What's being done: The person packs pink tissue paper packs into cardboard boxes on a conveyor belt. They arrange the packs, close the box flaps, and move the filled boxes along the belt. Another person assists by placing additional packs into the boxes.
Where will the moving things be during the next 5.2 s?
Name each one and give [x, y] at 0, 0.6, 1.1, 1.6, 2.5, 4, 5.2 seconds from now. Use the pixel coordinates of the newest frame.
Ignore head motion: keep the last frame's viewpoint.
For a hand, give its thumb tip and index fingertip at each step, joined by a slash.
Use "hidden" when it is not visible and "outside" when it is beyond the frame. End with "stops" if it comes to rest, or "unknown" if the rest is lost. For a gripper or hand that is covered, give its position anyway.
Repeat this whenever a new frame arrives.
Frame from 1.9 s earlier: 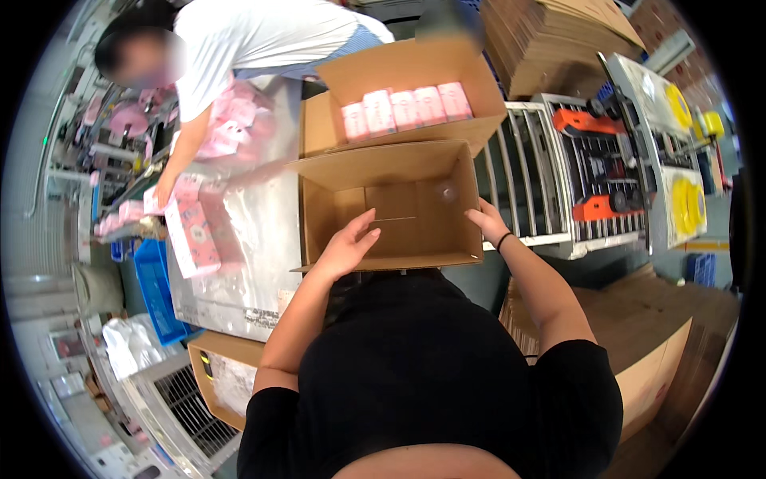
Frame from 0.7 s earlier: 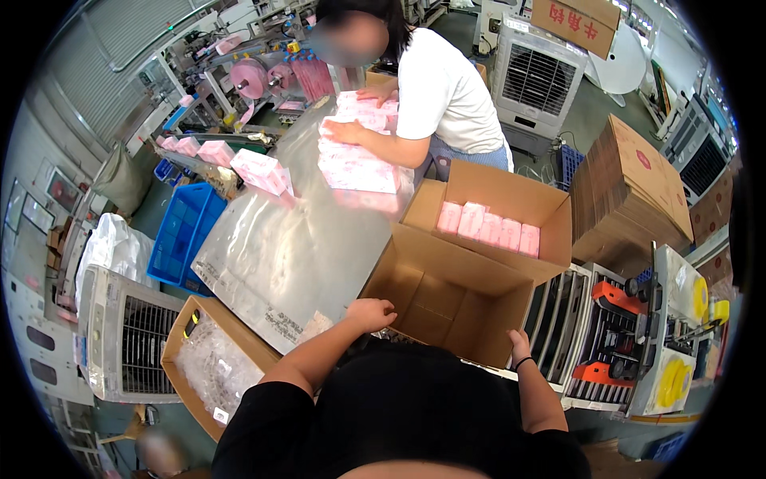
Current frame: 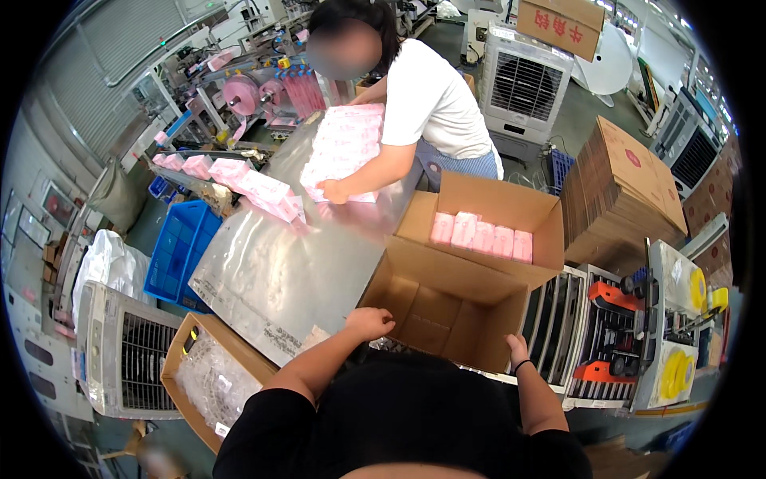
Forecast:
five pink tissue packs: hidden hidden [285, 206] [326, 236] [316, 221] [309, 234] [450, 310]
left hand: [393, 324]/[388, 318] [390, 325]/[386, 319] [330, 279]/[338, 269] [330, 223]/[338, 196] [301, 210]/[297, 192] [250, 230]/[251, 226] [383, 297]/[373, 298]
right hand: [506, 338]/[502, 329] [527, 346]/[520, 343] [530, 302]/[535, 286] [350, 276]/[368, 236] [340, 242]/[377, 212] [381, 213]/[372, 234] [515, 332]/[515, 325]

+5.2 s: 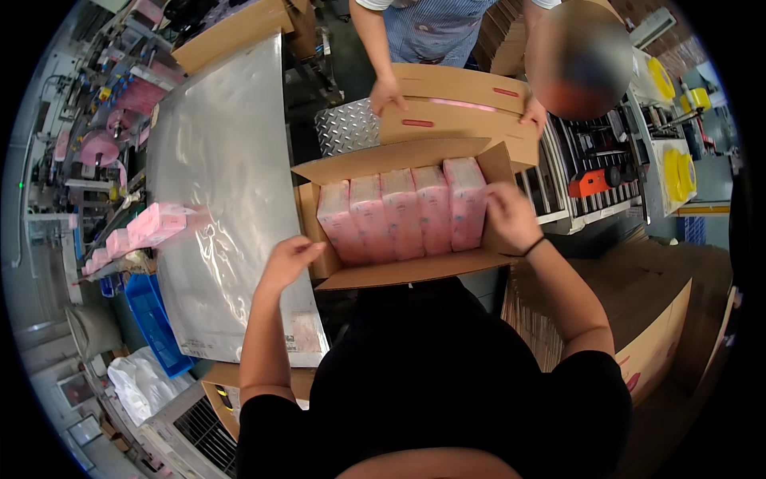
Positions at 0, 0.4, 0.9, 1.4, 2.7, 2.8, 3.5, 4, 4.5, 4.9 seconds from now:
five pink tissue packs: [402, 216] [401, 206] [402, 216] [448, 210] stops
two pink tissue packs: hidden hidden hidden [187, 212] [340, 199] [366, 211] [352, 237] stops
three pink tissue packs: hidden hidden hidden hidden hidden hidden [164, 222] [252, 216] [229, 200] [216, 219]
left hand: [323, 248]/[317, 252] [399, 193]/[360, 192] [372, 206]/[361, 198] [203, 207]/[198, 176] [324, 255]/[296, 218] [342, 237]/[329, 215] [175, 221]/[164, 205] [169, 199]/[164, 203] [151, 198]/[146, 200] [216, 260]/[198, 252]
right hand: [491, 201]/[488, 193] [409, 200]/[448, 172] [420, 195]/[430, 177] [385, 214]/[390, 203] [379, 246]/[370, 208] [395, 238]/[393, 206] [402, 200]/[402, 191] [271, 226]/[248, 181] [246, 192]/[245, 143] [233, 199]/[240, 156]

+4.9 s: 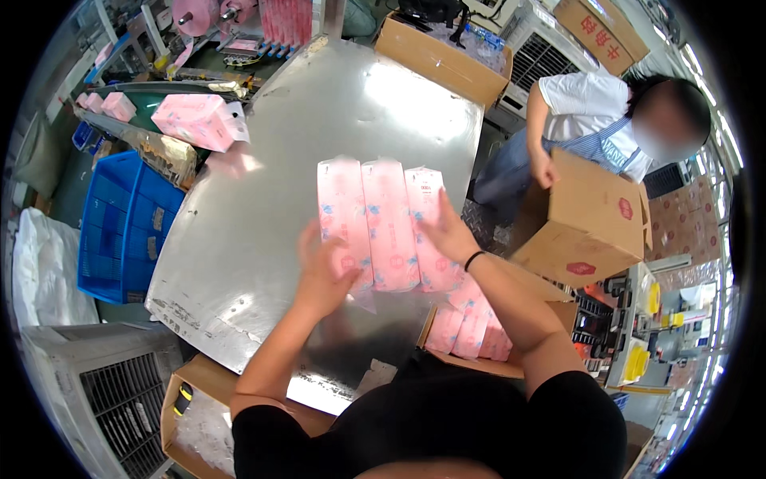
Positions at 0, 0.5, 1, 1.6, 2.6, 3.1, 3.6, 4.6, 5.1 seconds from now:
brown cardboard box: [497, 321] [497, 321] [497, 321] [525, 324] [583, 338] [630, 315] [636, 323] [635, 393] hidden
brown cardboard box: hidden hidden [574, 473] [574, 473] [574, 473] [574, 473] [574, 473] outside [589, 470]
three pink tissue packs: [385, 225] [460, 253] [535, 328] [507, 323] hidden hidden hidden hidden hidden
left hand: [353, 265]/[339, 241] [404, 287]/[397, 254] [507, 335]/[520, 303] [476, 351]/[467, 329] [495, 320]/[483, 286] [549, 297]/[542, 277] [575, 298]/[561, 286] [483, 370]/[477, 363] [520, 329]/[516, 328]
right hand: [420, 223]/[441, 189] [540, 273]/[515, 257] [554, 338]/[559, 328] [552, 327]/[553, 314] [546, 338]/[559, 322] [584, 321]/[592, 308] [540, 381]/[544, 364] [569, 476]/[581, 474] unknown

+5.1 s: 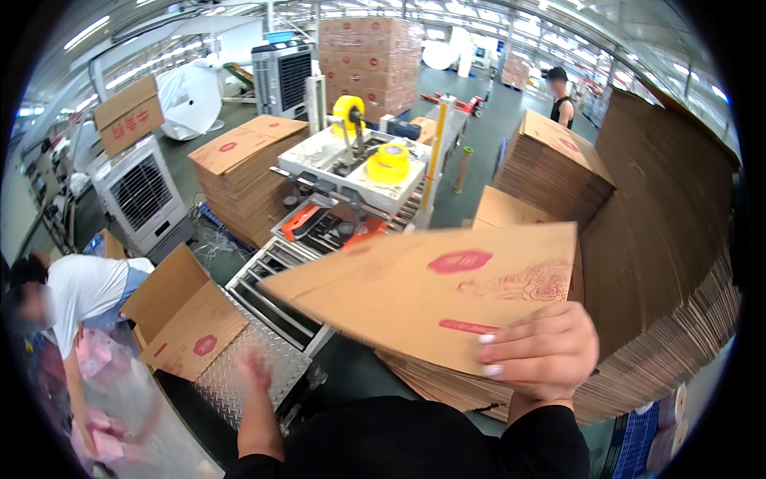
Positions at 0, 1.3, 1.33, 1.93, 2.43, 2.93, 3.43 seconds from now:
brown cardboard box: [443, 287] [221, 335] [227, 334] [236, 327] [228, 362] [232, 340] [250, 362]
left hand: [232, 352]/[249, 346] [158, 371]/[166, 386] [171, 372]/[177, 388] [228, 348]/[221, 336] [171, 390]/[171, 398] [193, 375]/[180, 374] [193, 398]/[209, 401]
right hand: [505, 378]/[497, 362] [251, 248]/[255, 238] [245, 252]/[247, 240] [224, 275]/[211, 260] [275, 300]/[285, 306] [225, 347]/[212, 330] [267, 318]/[267, 308]

